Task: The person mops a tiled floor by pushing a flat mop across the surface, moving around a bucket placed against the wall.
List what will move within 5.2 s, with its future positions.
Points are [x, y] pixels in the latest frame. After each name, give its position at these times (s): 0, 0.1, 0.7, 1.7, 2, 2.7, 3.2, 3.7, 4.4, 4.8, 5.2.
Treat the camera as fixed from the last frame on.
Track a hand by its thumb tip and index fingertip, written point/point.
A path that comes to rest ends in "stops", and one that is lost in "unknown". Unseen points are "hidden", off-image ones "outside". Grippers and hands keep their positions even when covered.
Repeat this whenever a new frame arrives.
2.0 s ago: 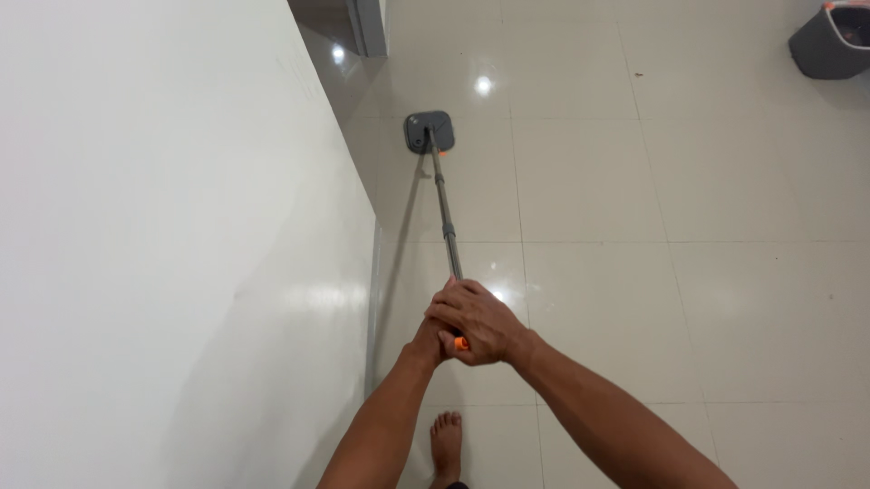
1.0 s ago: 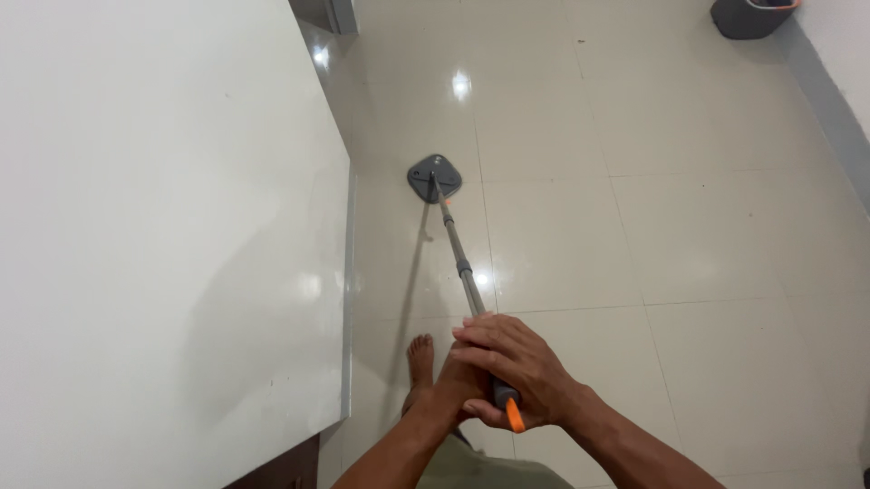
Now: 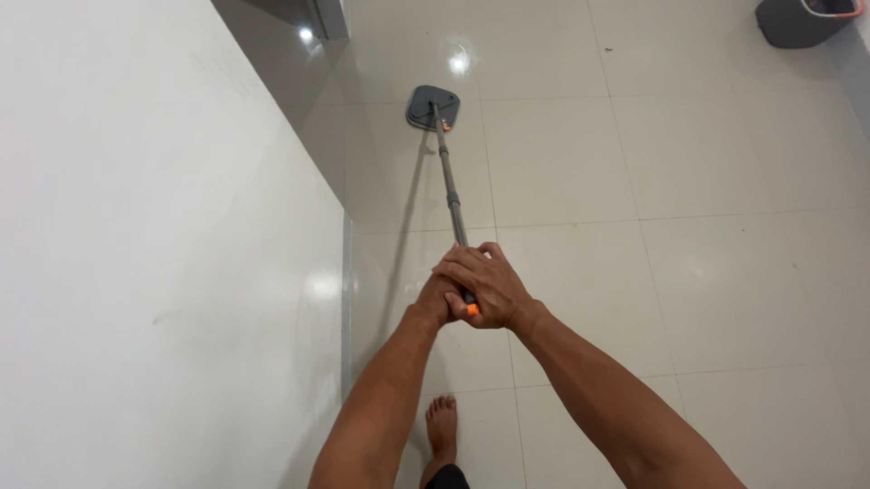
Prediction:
gray flat mop with metal handle: [453, 198] [454, 199] [489, 302] [471, 175] [472, 194] [508, 302] [488, 215] [476, 146] [505, 309] [514, 337] [503, 215]
left hand: [482, 274]/[483, 271] [475, 263]/[484, 270] [531, 420]/[537, 388] [504, 275]/[505, 247] [504, 295]/[498, 289] [562, 435]/[564, 397] [522, 328]/[525, 303] [502, 248]/[499, 240] [550, 421]/[549, 392] [556, 468]/[549, 444] [533, 335]/[537, 295]
right hand: [448, 297]/[439, 272] [452, 300]/[442, 276] [501, 446]/[484, 402] [473, 267]/[464, 240] [472, 291]/[464, 269] [525, 454]/[505, 407] [491, 328]/[479, 300] [472, 232]/[464, 212] [514, 463]/[497, 421] outside/[506, 472] [504, 331]/[489, 302]

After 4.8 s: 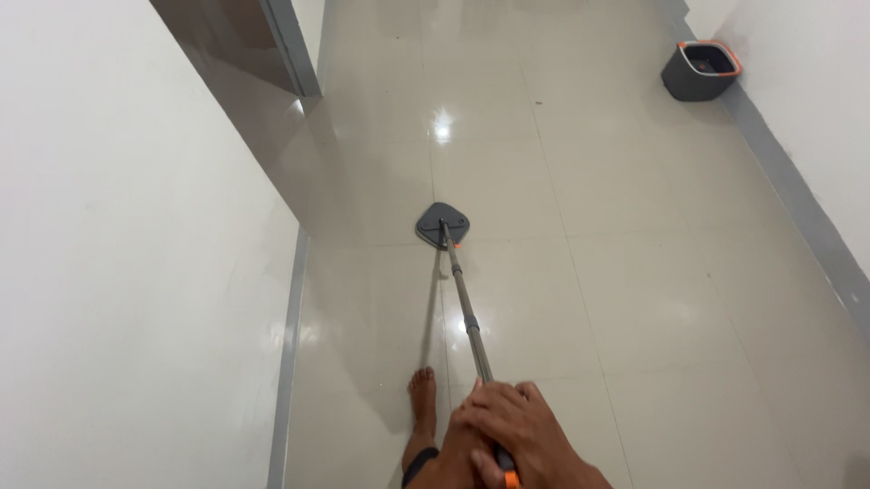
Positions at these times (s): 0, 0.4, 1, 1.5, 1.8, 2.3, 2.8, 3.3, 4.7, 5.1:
gray flat mop with metal handle: [470, 322] [460, 233] [458, 209] [488, 297] [500, 343] [475, 242] [471, 197] [495, 270] [506, 191] [526, 255]
left hand: [515, 435]/[509, 417] [493, 332]/[495, 298] [488, 293]/[487, 268] [532, 393]/[530, 365] [555, 464]/[554, 423] [510, 344]/[512, 323] [500, 250]/[500, 261] [536, 357]/[532, 343] [536, 273]/[531, 266] [566, 337]/[557, 336]
right hand: [481, 455]/[465, 419] [463, 321]/[451, 299] [456, 280]/[450, 267] [499, 404]/[486, 381] outside/[502, 446] [481, 340]/[470, 316] [476, 262]/[468, 247] [505, 359]/[495, 339] [514, 255]/[505, 239] [538, 331]/[527, 315]

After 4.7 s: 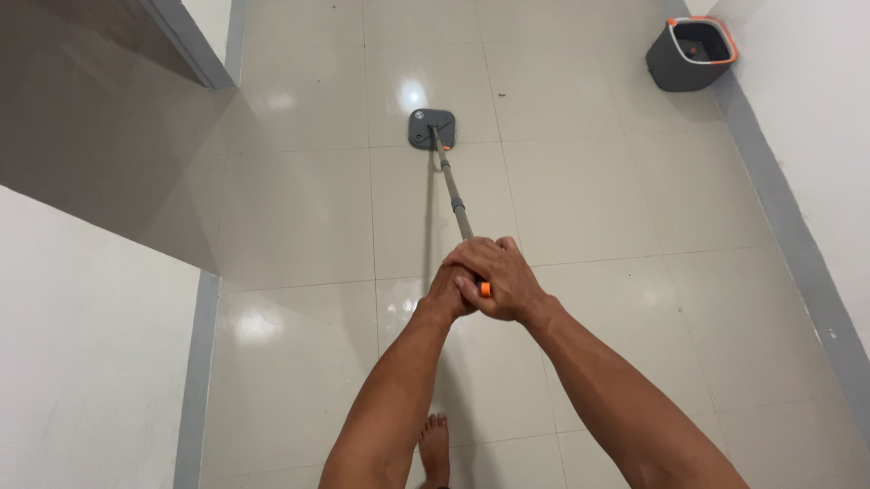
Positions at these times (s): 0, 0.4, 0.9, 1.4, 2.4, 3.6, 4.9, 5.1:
gray flat mop with metal handle: [457, 204] [476, 282] [496, 397] [482, 316] [483, 307] [487, 253] [552, 423] [540, 385]
left hand: [494, 291]/[489, 282] [524, 366]/[514, 365] outside/[549, 487] [515, 440]/[514, 422] [525, 378]/[523, 362] [518, 345]/[524, 317] outside outside
right hand: [461, 283]/[452, 264] [484, 378]/[472, 359] outside [492, 460]/[475, 427] [494, 393]/[482, 370] [490, 352]/[478, 329] outside outside

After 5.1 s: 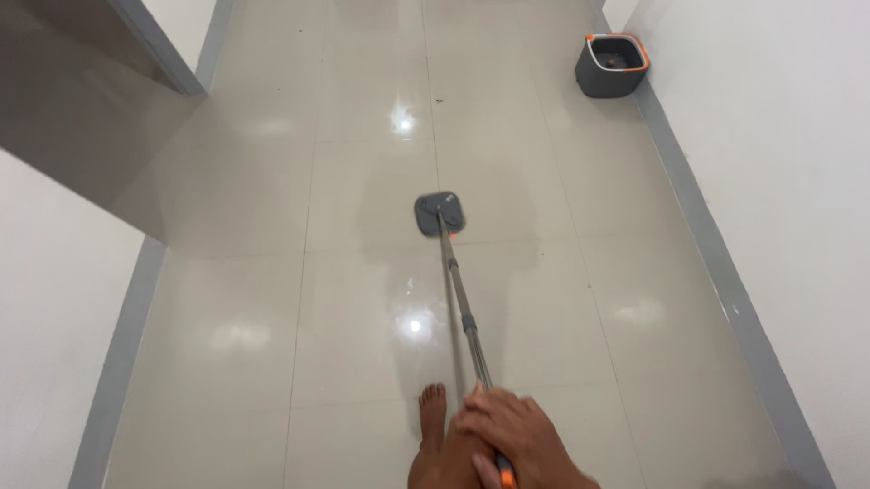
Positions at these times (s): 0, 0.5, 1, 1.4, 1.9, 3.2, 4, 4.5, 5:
gray flat mop with metal handle: [468, 322] [442, 217] [452, 239] [500, 346] [498, 337] [534, 340] [492, 264] [480, 220] [549, 321]
left hand: [518, 445]/[514, 418] [479, 299]/[483, 285] [491, 319]/[491, 298] [561, 460]/[557, 425] [545, 453]/[537, 433] [590, 454]/[585, 431] [524, 371]/[524, 346] [514, 311]/[510, 296] [598, 426]/[593, 401]
right hand: [476, 460]/[464, 427] [444, 295]/[435, 275] [455, 313]/[446, 294] [523, 478]/[507, 445] [515, 488]/[499, 450] [560, 473]/[543, 439] [496, 364]/[485, 341] [484, 291]/[474, 273] [574, 440]/[561, 411]

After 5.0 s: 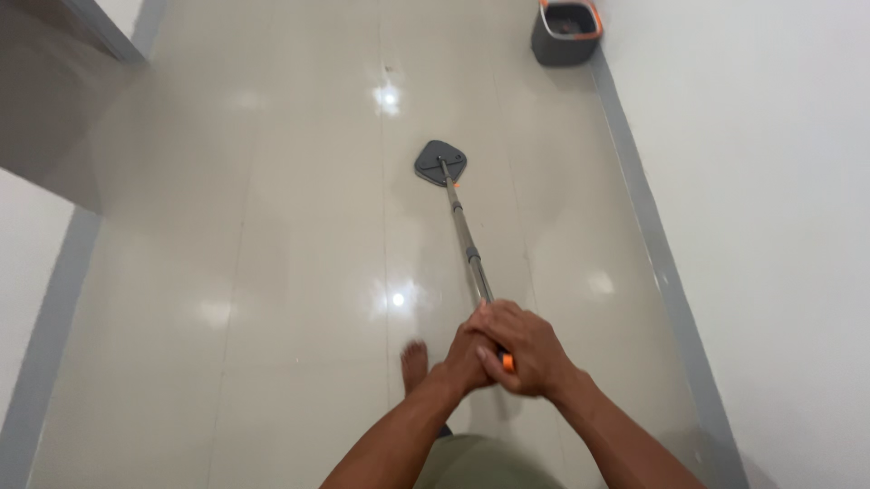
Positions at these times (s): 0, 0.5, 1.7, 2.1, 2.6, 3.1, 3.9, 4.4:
gray flat mop with metal handle: [472, 254] [490, 296] [486, 232] [552, 335] [501, 253] [472, 151] [575, 299] [538, 231]
left hand: [519, 352]/[518, 331] [540, 414]/[539, 385] [527, 325]/[525, 311] [616, 469]/[611, 434] [540, 362]/[542, 338] [503, 240]/[499, 238] [633, 439]/[629, 405] [571, 341]/[570, 312]
right hand: [481, 351]/[472, 328] [493, 422]/[487, 398] [495, 323]/[485, 304] [593, 486]/[572, 446] [514, 368]/[503, 342] [473, 215]/[466, 199] [614, 430]/[596, 390] [564, 332]/[552, 307]

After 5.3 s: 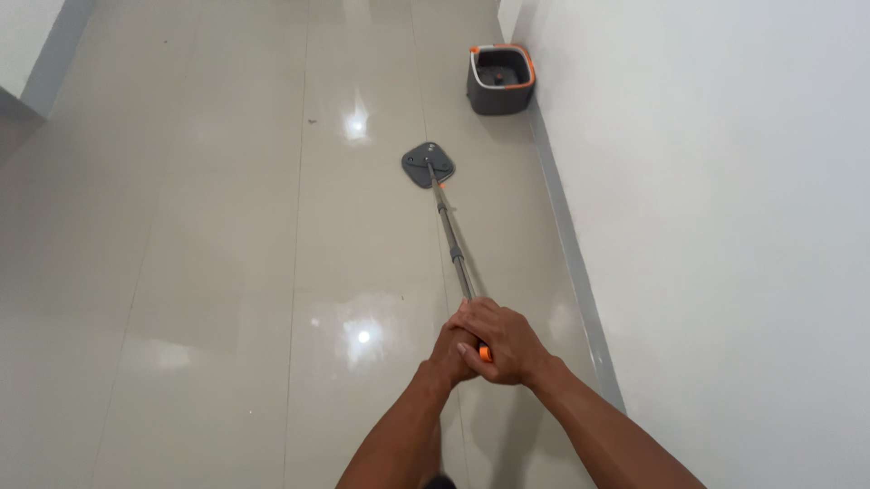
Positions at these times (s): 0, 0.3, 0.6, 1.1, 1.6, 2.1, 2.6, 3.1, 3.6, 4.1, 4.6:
gray flat mop with metal handle: [455, 253] [502, 334] [534, 378] [491, 242] [481, 228] [549, 339] [582, 387] [506, 236] [508, 222] [553, 307] [565, 332]
left hand: [500, 338]/[502, 325] [555, 448]/[556, 427] outside/[594, 479] [534, 331]/[537, 308] [514, 316]/[514, 295] [601, 438]/[600, 415] outside/[629, 466] [542, 330]/[542, 308] [542, 312]/[541, 294] [604, 408]/[602, 375] [615, 437]/[615, 410]
right hand: [462, 345]/[454, 326] [528, 470]/[511, 439] outside [504, 326]/[494, 306] [489, 306]/[481, 291] [585, 460]/[568, 429] outside [517, 327]/[502, 295] [518, 303]/[510, 281] [585, 419]/[569, 382] [601, 466]/[586, 434]

